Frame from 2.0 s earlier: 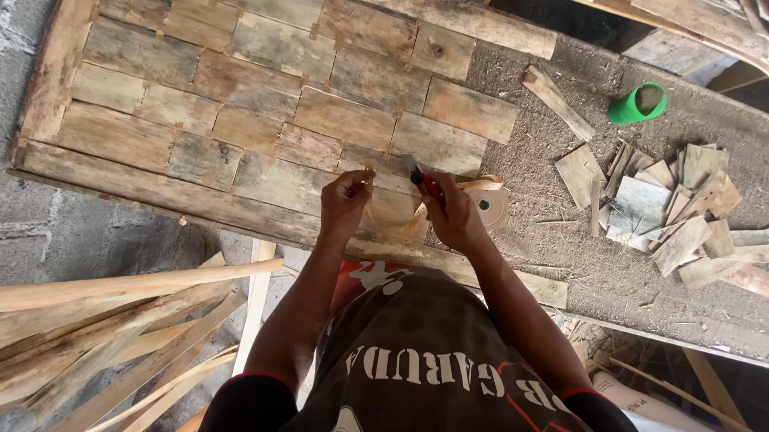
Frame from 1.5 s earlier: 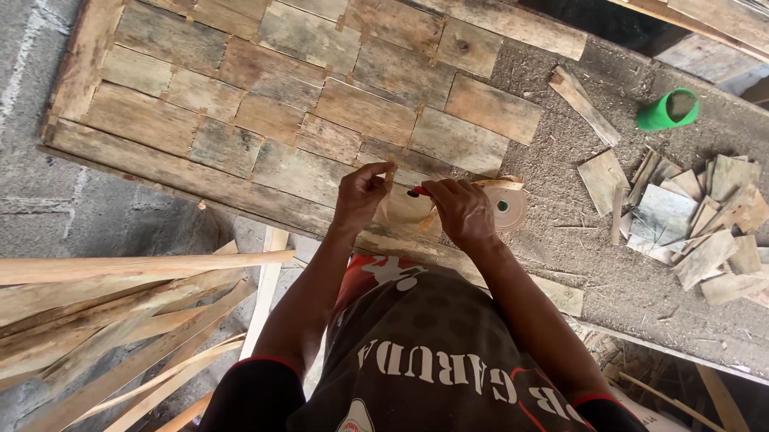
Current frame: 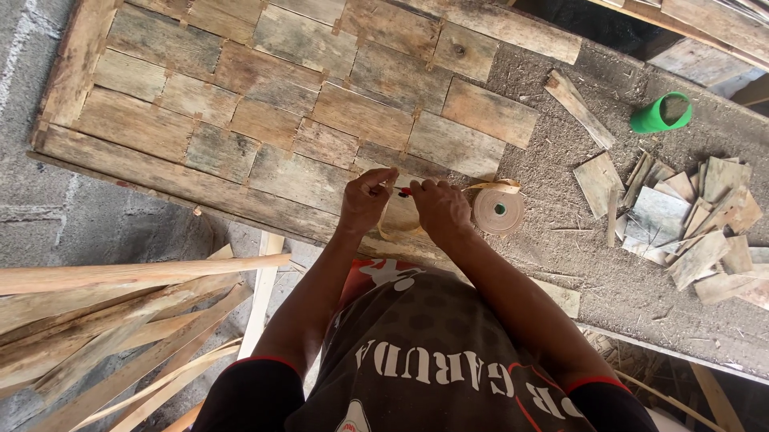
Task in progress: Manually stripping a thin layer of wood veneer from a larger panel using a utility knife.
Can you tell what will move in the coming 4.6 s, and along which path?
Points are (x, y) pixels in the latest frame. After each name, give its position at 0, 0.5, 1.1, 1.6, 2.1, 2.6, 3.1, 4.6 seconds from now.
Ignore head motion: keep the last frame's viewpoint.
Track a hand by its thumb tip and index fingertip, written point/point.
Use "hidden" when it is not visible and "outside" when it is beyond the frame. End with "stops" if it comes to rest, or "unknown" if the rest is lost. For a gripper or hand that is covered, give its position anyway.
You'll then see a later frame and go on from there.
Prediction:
red utility knife: (406, 191) (429, 190) (431, 184) (413, 196) (411, 196) (410, 195) (409, 195) (426, 190)
left hand: (390, 188)/(393, 169) (393, 180)/(383, 153) (393, 181)/(388, 176) (387, 190)/(387, 175) (391, 193)/(392, 175) (390, 193)/(391, 173) (390, 192)/(390, 173) (394, 179)/(385, 158)
right hand: (426, 204)/(414, 183) (450, 202)/(438, 188) (435, 196)/(434, 191) (425, 199)/(421, 192) (427, 197)/(420, 192) (426, 198)/(419, 191) (422, 198)/(417, 190) (444, 200)/(437, 187)

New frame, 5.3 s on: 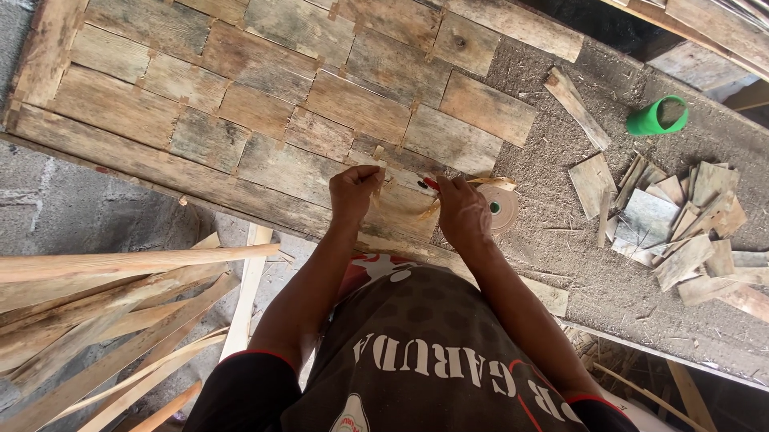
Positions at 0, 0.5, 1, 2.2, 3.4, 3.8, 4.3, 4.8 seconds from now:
red utility knife: (429, 182) (414, 191) (409, 190) (404, 188) (436, 189) (438, 182) (433, 185) (423, 179)
strip of brown paper tape: (382, 186) (381, 188) (385, 186) (389, 185) (392, 176) stops
left hand: (379, 173)/(378, 167) (380, 185)/(378, 174) (387, 190)/(387, 171) (388, 185)/(389, 168) (396, 165)/(389, 160) (394, 170)/(393, 158) (396, 176)/(395, 161) (399, 178)/(401, 159)
right hand: (438, 194)/(439, 180) (424, 195)/(422, 184) (421, 194)/(416, 183) (424, 195)/(414, 180) (445, 200)/(445, 186) (446, 194)/(447, 181) (445, 190)/(440, 179) (441, 183)/(430, 172)

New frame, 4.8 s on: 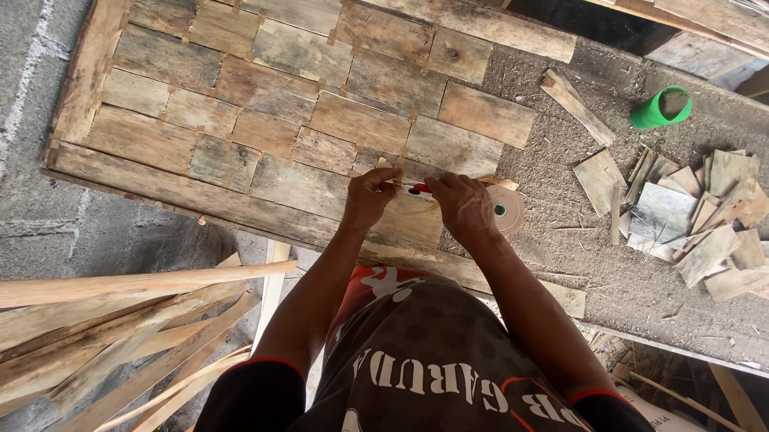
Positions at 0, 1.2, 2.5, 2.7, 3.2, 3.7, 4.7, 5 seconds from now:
red utility knife: (421, 187) (418, 188) (455, 174) (463, 176) (482, 203) (453, 199) (410, 193) (410, 192)
strip of brown paper tape: (398, 185) (397, 183) (400, 183) (398, 182) (392, 177) (383, 190) (390, 190) (390, 189)
left hand: (399, 187)/(400, 169) (398, 188)/(399, 168) (397, 185)/(384, 163) (394, 185)/(384, 164) (390, 175)/(382, 165) (381, 184)/(378, 182) (390, 194)/(389, 173) (391, 194)/(390, 171)
right hand: (438, 189)/(427, 180) (437, 191)/(425, 181) (461, 180)/(463, 178) (468, 183)/(469, 181) (486, 215)/(491, 210) (455, 211)/(456, 205) (422, 198)/(418, 190) (425, 195)/(419, 189)

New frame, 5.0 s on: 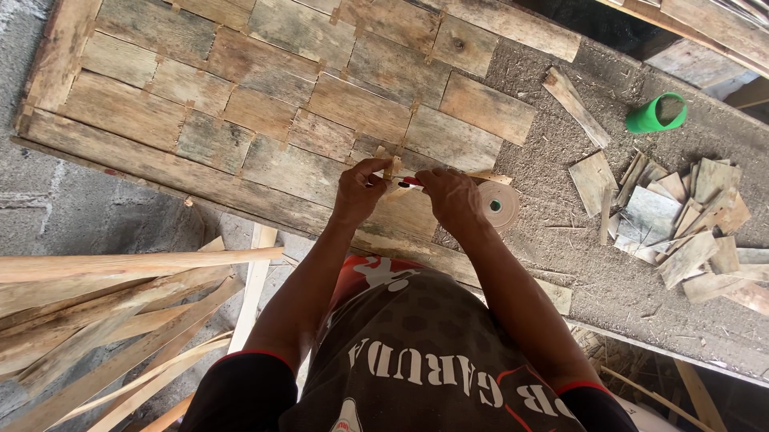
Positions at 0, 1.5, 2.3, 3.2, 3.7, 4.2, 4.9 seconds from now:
red utility knife: (410, 181) (445, 172) (514, 191) (539, 197) (418, 193) (410, 187) (406, 187)
roll of brown paper tape: (495, 205) (495, 205) (492, 205) (515, 213) stops
strip of brown paper tape: (389, 176) (390, 177) (360, 157) (391, 169) (391, 175) stops
left hand: (390, 182)/(390, 158) (384, 167)/(376, 152) (343, 139)/(340, 125) (388, 179)/(386, 163) (388, 186)/(388, 167) stops
right hand: (424, 185)/(419, 179) (458, 182)/(459, 178) (494, 207)/(514, 186) (536, 204)/(540, 203) (427, 199)/(426, 189) (418, 193)/(419, 186) (420, 192)/(414, 185)

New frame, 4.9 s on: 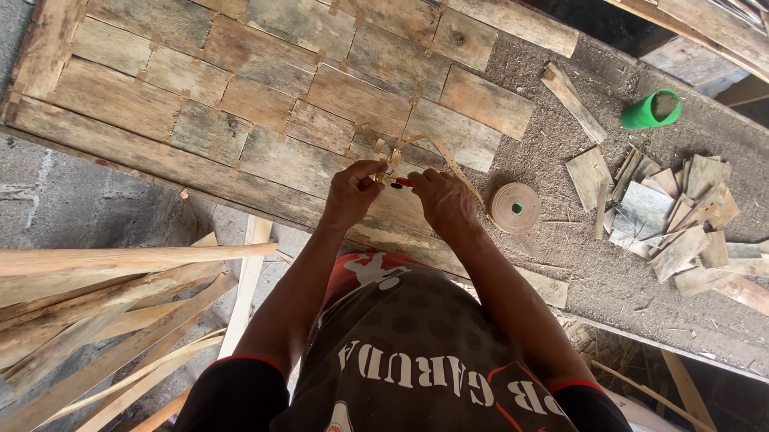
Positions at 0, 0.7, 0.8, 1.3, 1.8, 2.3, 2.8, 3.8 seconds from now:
red utility knife: (402, 182) (423, 178) (423, 181) (425, 183) (425, 181) (414, 185) (410, 184) (407, 184)
left hand: (382, 186)/(383, 162) (389, 180)/(376, 153) (391, 178)/(370, 147) (387, 178)/(371, 151) (383, 176)/(376, 159) (387, 174)/(385, 154) (389, 182)/(389, 161) (395, 186)/(395, 163)
right hand: (416, 187)/(411, 180) (439, 187)/(435, 184) (438, 189)/(435, 186) (433, 191)/(437, 192) (432, 191)/(434, 187) (423, 193)/(422, 181) (420, 190)/(418, 179) (428, 195)/(423, 188)

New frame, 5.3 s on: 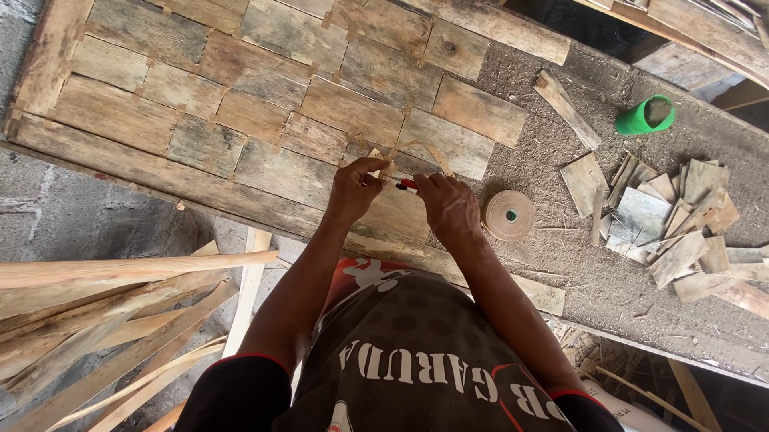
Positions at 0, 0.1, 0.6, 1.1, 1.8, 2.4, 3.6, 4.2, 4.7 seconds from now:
left hand: (386, 182)/(387, 162) (387, 182)/(388, 162) (392, 185)/(394, 165) (384, 175)/(373, 155) (384, 176)/(378, 153) (387, 181)/(387, 161) (385, 179)/(373, 152) (378, 173)/(367, 157) (379, 172)/(379, 158)
right hand: (421, 190)/(418, 177) (420, 191)/(417, 180) (421, 195)/(416, 183) (437, 198)/(429, 186) (421, 188)/(423, 178) (419, 190)/(419, 178) (432, 196)/(428, 190) (429, 195)/(428, 186) (418, 186)/(421, 177)

